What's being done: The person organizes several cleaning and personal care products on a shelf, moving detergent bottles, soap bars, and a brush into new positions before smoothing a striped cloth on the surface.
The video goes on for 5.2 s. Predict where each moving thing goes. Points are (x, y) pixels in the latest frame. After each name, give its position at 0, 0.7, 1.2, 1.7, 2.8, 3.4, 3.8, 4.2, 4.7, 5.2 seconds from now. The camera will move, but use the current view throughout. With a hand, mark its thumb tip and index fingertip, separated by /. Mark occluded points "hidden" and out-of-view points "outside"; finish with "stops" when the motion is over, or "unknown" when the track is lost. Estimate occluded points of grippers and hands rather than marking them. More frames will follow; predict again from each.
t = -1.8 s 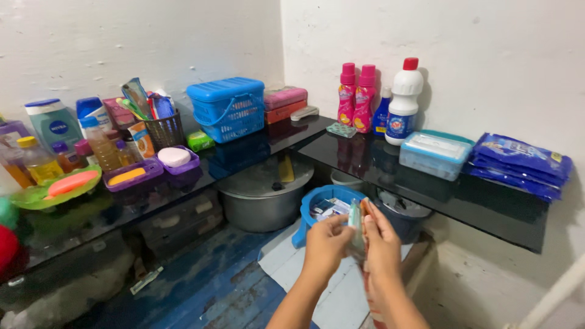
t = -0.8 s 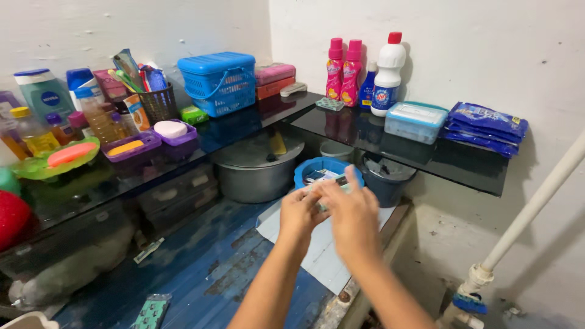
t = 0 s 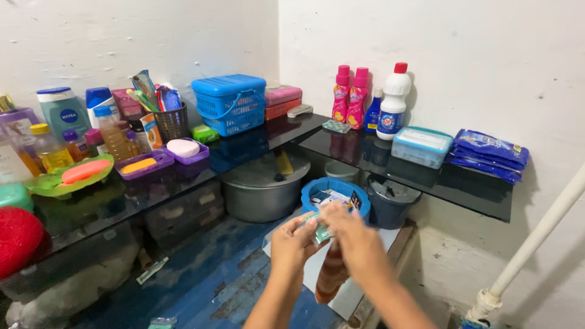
orange striped cloth: (333, 270) (328, 261) (327, 261) (333, 242) (386, 203) (387, 220) (359, 176) (400, 202) (356, 178) (379, 249)
green wrapped soap bar: (317, 228) (318, 212) (313, 212) (335, 206) (338, 208) (367, 191) (367, 180) (368, 177) (361, 193) (353, 209)
left hand: (313, 219)/(318, 214) (313, 208)/(316, 204) (309, 202)/(313, 196) (328, 218)/(324, 204) (327, 203)/(325, 206) (359, 188)/(361, 189) (344, 189)/(347, 188) (340, 193)/(340, 194) (335, 193)/(344, 188) (342, 201)/(342, 198)
right hand: (337, 225)/(326, 211) (336, 210)/(329, 204) (321, 207)/(316, 190) (350, 209)/(345, 204) (394, 180)/(387, 185) (388, 199)/(384, 185) (364, 200)/(355, 192) (369, 198)/(357, 183) (362, 197)/(352, 181) (373, 198)/(364, 192)

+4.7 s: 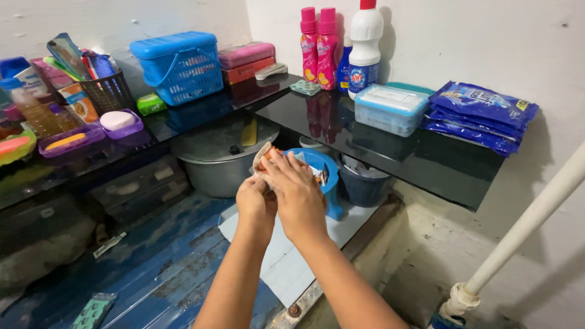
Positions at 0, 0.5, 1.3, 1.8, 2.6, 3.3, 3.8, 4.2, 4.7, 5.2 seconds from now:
orange striped cloth: (269, 157) (297, 242) (326, 202) (321, 210) (291, 225) (268, 239) (328, 220) (340, 193) (348, 166) (325, 147)
green wrapped soap bar: (292, 173) (277, 194) (302, 155) (292, 143) (284, 184) (275, 184) (285, 172) (296, 141) (308, 104) (299, 98)
left hand: (262, 174)/(276, 167) (265, 183)/(273, 179) (271, 156)/(278, 150) (269, 140)/(278, 135) (266, 176)/(270, 174) (265, 176)/(280, 172) (258, 159)/(273, 156) (279, 123)/(291, 118) (285, 89)/(295, 105) (291, 97)/(290, 90)
right hand: (274, 181)/(265, 161) (295, 181)/(287, 174) (264, 164)/(266, 147) (273, 186)/(270, 155) (317, 172)/(318, 165) (276, 177)/(274, 165) (356, 156)/(326, 170) (316, 137)/(334, 106) (323, 109)/(326, 100) (308, 112)/(308, 105)

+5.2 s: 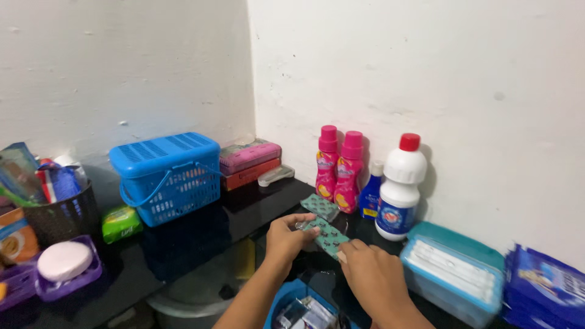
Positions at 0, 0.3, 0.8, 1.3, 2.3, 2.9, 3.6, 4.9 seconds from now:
orange striped cloth: (369, 322) (348, 294) (348, 282) (351, 278) outside outside outside outside
green wrapped soap bar: (327, 236) (318, 211) (317, 206) (320, 203) (320, 198) stops
left hand: (317, 231)/(313, 219) (308, 205)/(304, 197) (313, 209)/(301, 199) (308, 209)/(309, 195) outside outside outside outside
right hand: (341, 261)/(341, 250) (325, 227)/(331, 225) (328, 216)/(329, 214) (325, 223)/(327, 210) outside outside outside outside

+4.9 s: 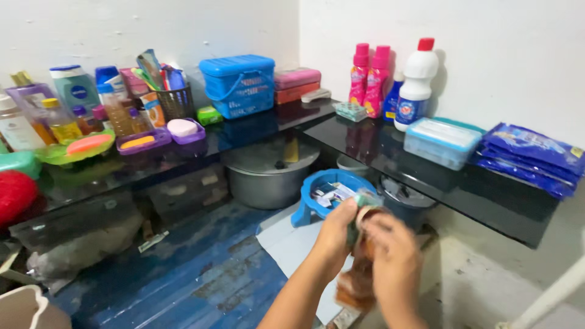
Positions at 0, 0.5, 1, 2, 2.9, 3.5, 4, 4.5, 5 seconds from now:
orange striped cloth: (359, 270) (388, 264) (385, 266) (391, 266) (322, 259) (297, 203) (287, 287) (315, 287) (344, 291)
green wrapped soap bar: (360, 212) (400, 213) (380, 214) (360, 211) (305, 204) (285, 232) (297, 220) (310, 208) (332, 216)
left hand: (351, 200)/(370, 200) (386, 197)/(399, 196) (351, 192)/(360, 190) (328, 189)/(339, 183) (277, 193)/(293, 185) (283, 199)/(304, 191) (290, 194)/(313, 187) (293, 191)/(317, 184) (302, 203)/(320, 191)
right hand: (378, 238)/(366, 221) (404, 220)/(401, 207) (401, 228)/(401, 219) (374, 227)/(369, 218) (322, 221)/(328, 203) (303, 201)/(302, 183) (293, 235)/(298, 209) (316, 246)/(313, 220) (346, 250)/(336, 232)

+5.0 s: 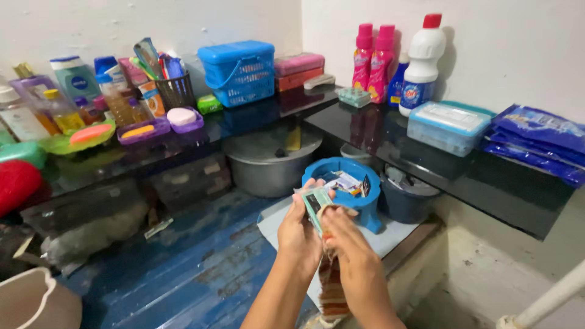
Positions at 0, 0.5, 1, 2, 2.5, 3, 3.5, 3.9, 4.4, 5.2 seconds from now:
orange striped cloth: (332, 283) (341, 282) (377, 255) (314, 268) (311, 261) (332, 249) (266, 262) (233, 255) (215, 276) (264, 262)
green wrapped soap bar: (317, 207) (323, 229) (293, 240) (286, 229) (298, 225) (305, 217) (259, 206) (241, 208) (225, 227) (255, 218)
left hand: (292, 193)/(313, 181) (308, 215)/(303, 198) (290, 241)/(287, 237) (280, 223)/(279, 219) (284, 216)/(295, 218) (296, 207)/(300, 209) (255, 206)/(262, 214) (238, 212)/(243, 223) (227, 234)/(224, 244) (244, 216)/(249, 222)
right hand: (335, 242)/(326, 223) (339, 254)/(336, 231) (314, 245)/(316, 225) (310, 217)/(310, 202) (317, 240)/(311, 219) (341, 205)/(339, 192) (275, 226)/(262, 201) (249, 242)/(232, 213) (230, 239)/(215, 215) (274, 222)/(270, 205)

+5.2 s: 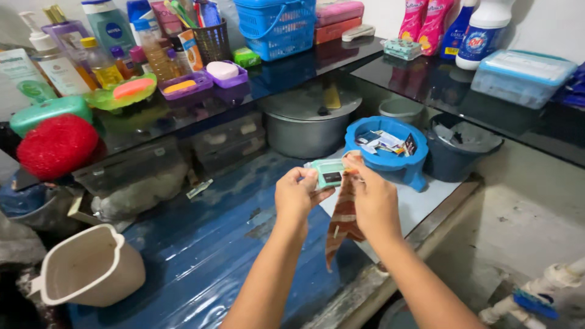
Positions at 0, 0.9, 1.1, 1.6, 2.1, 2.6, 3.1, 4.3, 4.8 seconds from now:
orange striped cloth: (344, 215) (416, 215) (427, 202) (433, 205) (436, 206) (418, 223) (420, 221) (452, 217) (424, 214)
green wrapped soap bar: (328, 174) (391, 168) (404, 167) (412, 168) (418, 167) (405, 183) (418, 177) (407, 179) (398, 185)
left hand: (313, 172)/(318, 178) (391, 171)/(385, 160) (406, 171)/(403, 155) (417, 174)/(414, 154) (419, 166)/(398, 146) (406, 159)/(400, 156) (437, 217)/(414, 142) (380, 169)/(404, 156) (382, 167)/(398, 170)
right hand: (353, 176)/(347, 159) (421, 172)/(415, 165) (432, 162)/(422, 155) (440, 168)/(434, 154) (467, 157)/(460, 151) (422, 182)/(413, 176) (421, 182)/(410, 180) (468, 173)/(460, 161) (441, 168)/(428, 161)

